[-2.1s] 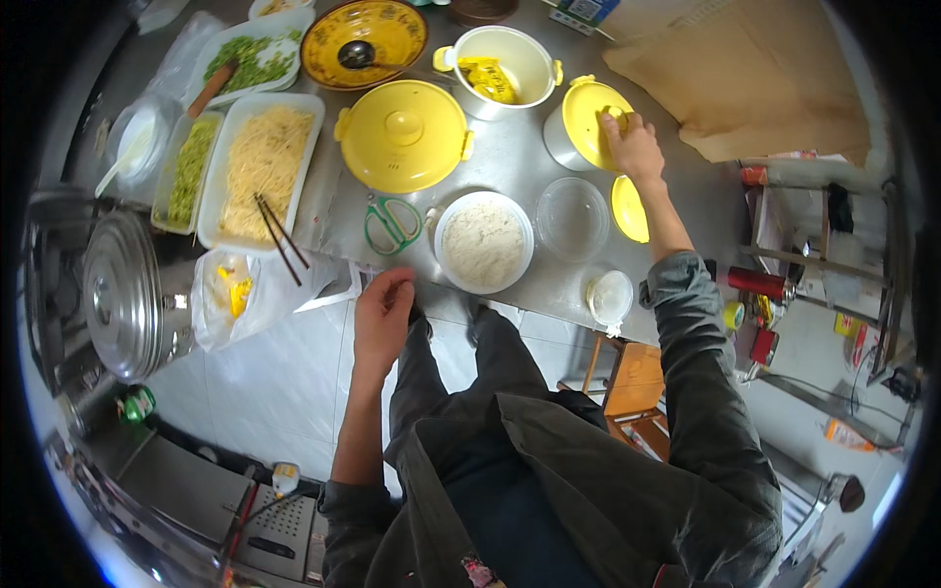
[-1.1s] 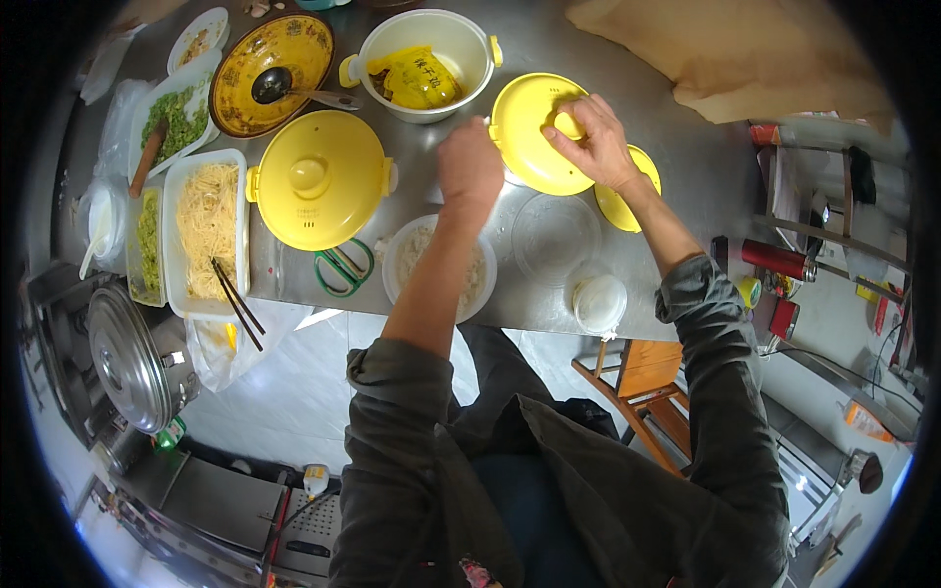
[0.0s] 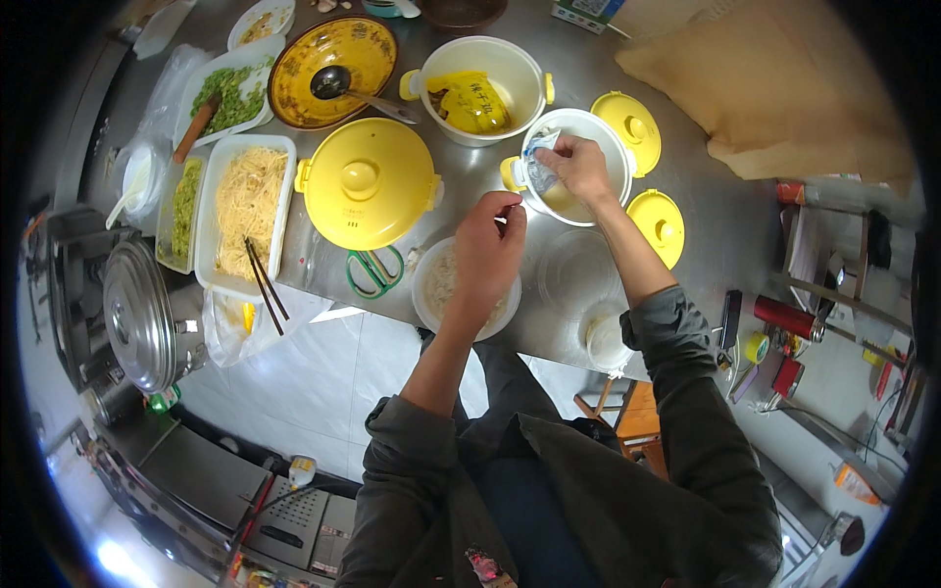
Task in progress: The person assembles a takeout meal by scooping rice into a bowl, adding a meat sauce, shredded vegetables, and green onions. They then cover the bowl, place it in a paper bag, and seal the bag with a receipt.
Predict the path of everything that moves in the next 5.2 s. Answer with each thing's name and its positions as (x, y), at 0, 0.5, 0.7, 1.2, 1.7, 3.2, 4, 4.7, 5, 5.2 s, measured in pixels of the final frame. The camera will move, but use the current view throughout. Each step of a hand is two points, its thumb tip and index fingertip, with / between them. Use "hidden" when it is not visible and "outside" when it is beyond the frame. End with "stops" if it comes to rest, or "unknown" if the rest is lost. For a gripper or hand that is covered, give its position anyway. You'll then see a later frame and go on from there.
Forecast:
blue and white meat packet: (541, 159) (539, 141) (429, 71) (302, 54) (324, 58) (346, 66) (380, 56) (346, 29) (297, 100) (300, 132)
left hand: (519, 209)/(517, 199) (538, 148)/(529, 151) (495, 97)/(491, 107) (359, 27)/(368, 32) (344, 49)/(350, 51) (149, 548)/(140, 561) (143, 432)/(140, 431) (218, 325)/(221, 330) (232, 305)/(237, 301) (230, 303)/(233, 304)
right hand: (548, 154)/(553, 154) (589, 128)/(588, 138) (534, 59)/(533, 60) (427, 73)/(443, 63) (366, 19)/(353, 14) (384, 24)/(386, 16) (423, 23)/(431, 18) (445, 30)/(435, 37) (400, 101)/(387, 103) (395, 137)/(386, 133)

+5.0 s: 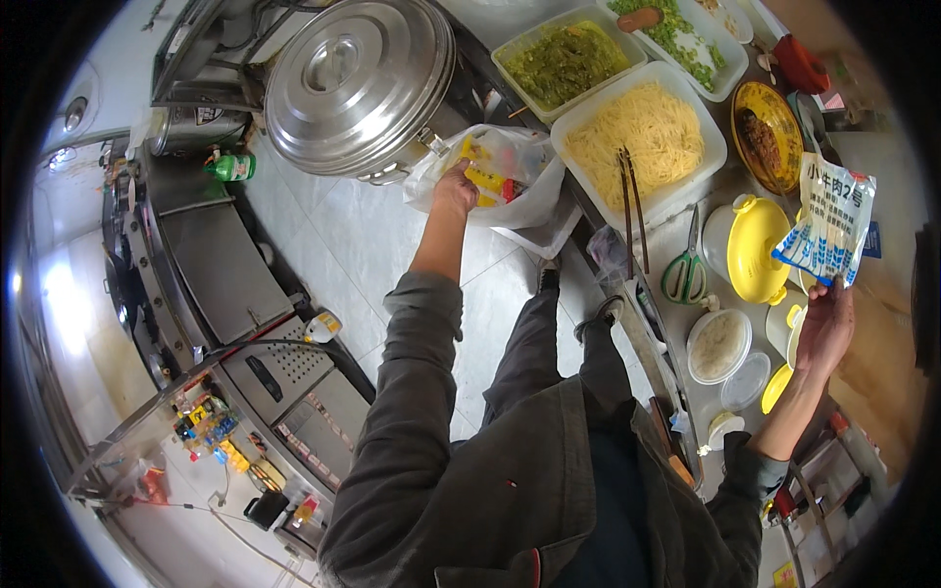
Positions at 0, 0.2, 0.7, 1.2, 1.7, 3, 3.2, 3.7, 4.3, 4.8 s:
blue and white meat packet: (828, 220) (809, 227) (740, 215) (536, 199) (481, 179) stops
green-handled scissors: (687, 266) (687, 266) (687, 266) (687, 266) (687, 266) (680, 253) (679, 251) (707, 319) (791, 197) (769, 170)
left hand: (466, 155)/(472, 157) (461, 151)/(464, 155) (464, 280)/(479, 277) (478, 282)/(487, 278) (456, 305)/(464, 298) (797, 419)/(808, 421) (812, 483)/(810, 467) (797, 567)/(793, 525) (582, 314)/(589, 309) (530, 331)/(535, 326)
right hand: (841, 284)/(834, 271) (825, 289)/(820, 277) (766, 281)/(761, 273) (572, 251)/(564, 247) (504, 235)/(492, 244) (691, 300)/(692, 293) (673, 276)/(684, 268) (713, 341)/(719, 312) (790, 197)/(799, 209) (776, 172)/(786, 171)

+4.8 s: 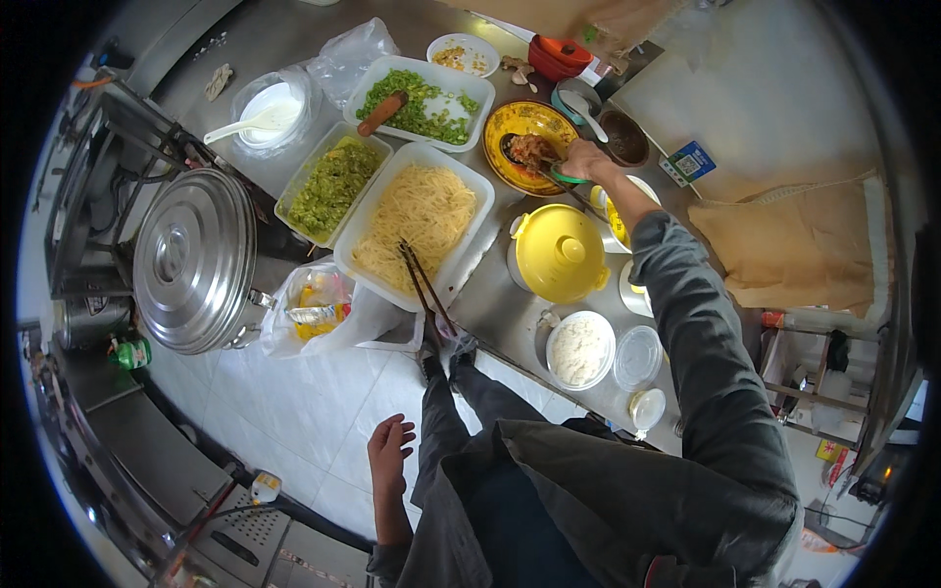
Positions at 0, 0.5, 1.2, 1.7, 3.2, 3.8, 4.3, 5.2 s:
green-handled scissors: (556, 171) (583, 156) (566, 172) (585, 153) (604, 159) (579, 167) (563, 168) (552, 137)
left hand: (397, 422)/(403, 416) (395, 422)/(401, 416) (427, 384)/(434, 378) (420, 387)/(427, 381) (591, 185)/(586, 184) (501, 114)/(491, 121) (453, 108)/(462, 128) (446, 145)/(455, 156)
right hand: (558, 170)/(572, 161) (594, 165)/(595, 145) (565, 192)/(583, 170) (596, 159)/(594, 150) (609, 170)/(612, 152) (579, 186)/(592, 165) (573, 167)/(570, 165) (565, 134)/(563, 137)

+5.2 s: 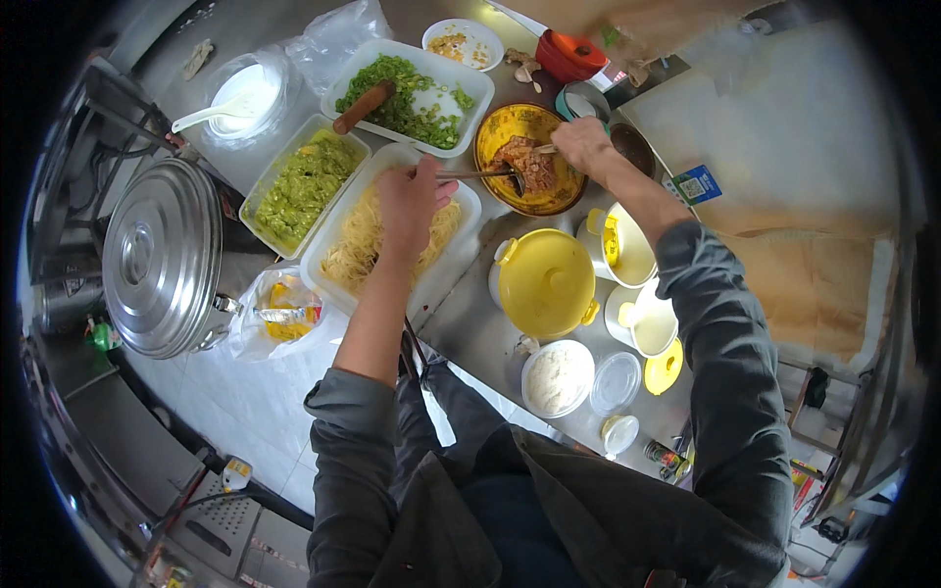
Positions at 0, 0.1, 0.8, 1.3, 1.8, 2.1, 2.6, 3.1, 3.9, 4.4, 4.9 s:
green-handled scissors: (551, 148) (544, 140) (556, 157) (584, 170) (575, 163) (549, 160) (544, 165) (572, 186) (579, 323) hidden hidden
metal ladle: (506, 176) (506, 177) (510, 178) (504, 171) (499, 173) (501, 173) (500, 174) (506, 174) (529, 179) (537, 188) (516, 169)
left hand: (430, 153)/(439, 164) (430, 158)/(442, 168) (437, 160)/(449, 173) (442, 158)/(447, 169) (438, 161)/(444, 176) (440, 166)/(448, 182) (439, 179)/(449, 191) (442, 176)/(455, 190) (522, 190)/(506, 194) (565, 212)/(552, 231) (495, 319)/(494, 312)
right hand: (566, 144)/(564, 147) (568, 138)/(563, 138) (572, 157)/(572, 151) (597, 172)/(595, 163) (590, 171)/(587, 162) (562, 161)/(559, 153) (560, 172)/(561, 162) (580, 180)/(585, 157) (578, 317)/(583, 305) (558, 227)/(553, 204) (544, 202)/(540, 190)

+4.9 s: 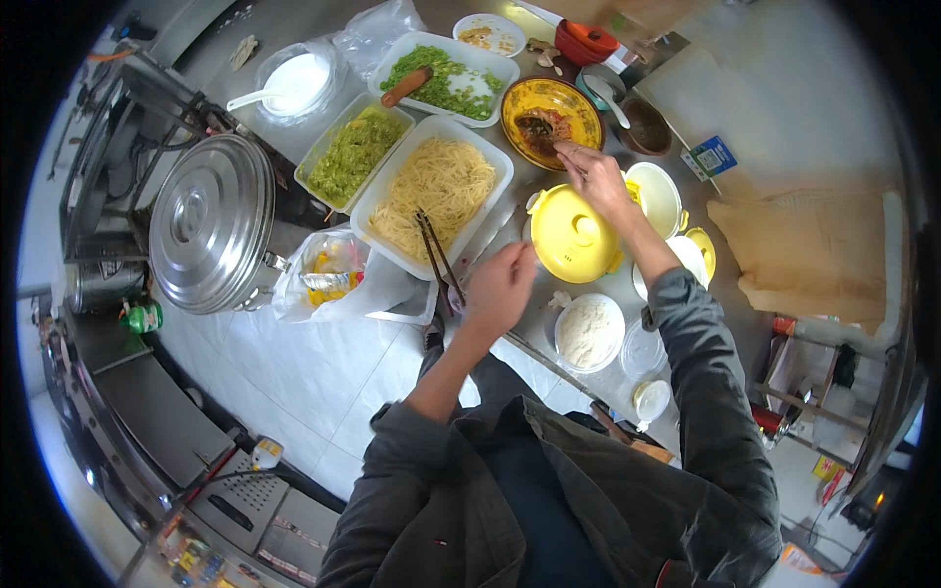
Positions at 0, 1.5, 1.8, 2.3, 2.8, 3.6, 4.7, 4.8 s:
metal ladle: (541, 134) (486, 78) (461, 88) (483, 102) (483, 74) (478, 77) (483, 85) (506, 78)
left hand: (527, 255)/(527, 253) (402, 431)/(408, 431) (404, 434)/(410, 434) (404, 433)/(407, 431) (399, 423)/(401, 421) (400, 424)/(403, 423) (396, 418)/(398, 416) (395, 414)/(399, 412)
right hand: (567, 160)/(563, 150) (491, 85)/(496, 89) (481, 82)/(483, 92) (531, 87)/(518, 90) (575, 84)/(563, 84) (509, 91)/(507, 83) (574, 87)/(560, 86) (600, 89)/(584, 88)

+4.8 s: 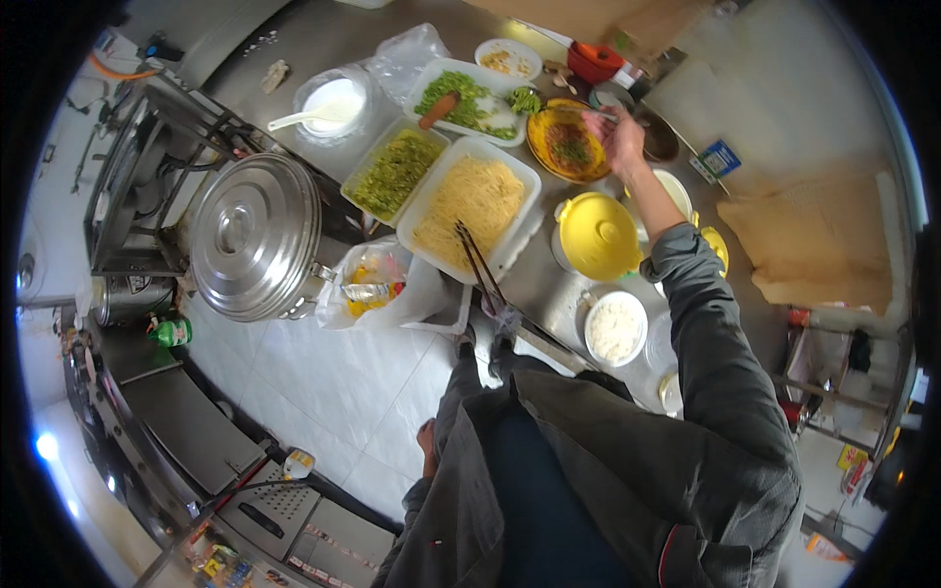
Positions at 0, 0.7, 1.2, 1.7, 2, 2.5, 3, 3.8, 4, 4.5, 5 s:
metal ladle: (529, 101) (572, 144) (579, 136) (589, 138) (573, 164) (600, 148) (584, 136) (570, 155) (584, 153) (591, 122) (579, 156)
left hand: (432, 418)/(436, 417) (433, 418)/(434, 416) (425, 415)/(427, 413) (427, 413)/(429, 412) (426, 414)/(429, 413) (429, 409)/(431, 409) (429, 403)/(430, 403) (428, 400)/(433, 399) (430, 406)/(431, 406) (428, 396)/(430, 397) (429, 392)/(432, 393)
right hand: (612, 108)/(598, 107) (602, 179)/(597, 167) (619, 155)/(612, 148) (608, 154)/(606, 149) (604, 181)/(596, 167) (608, 153)/(604, 144) (609, 171)/(607, 158) (611, 194)/(595, 179) (620, 192)/(609, 174) (615, 143)/(613, 135) (604, 185)/(598, 175)

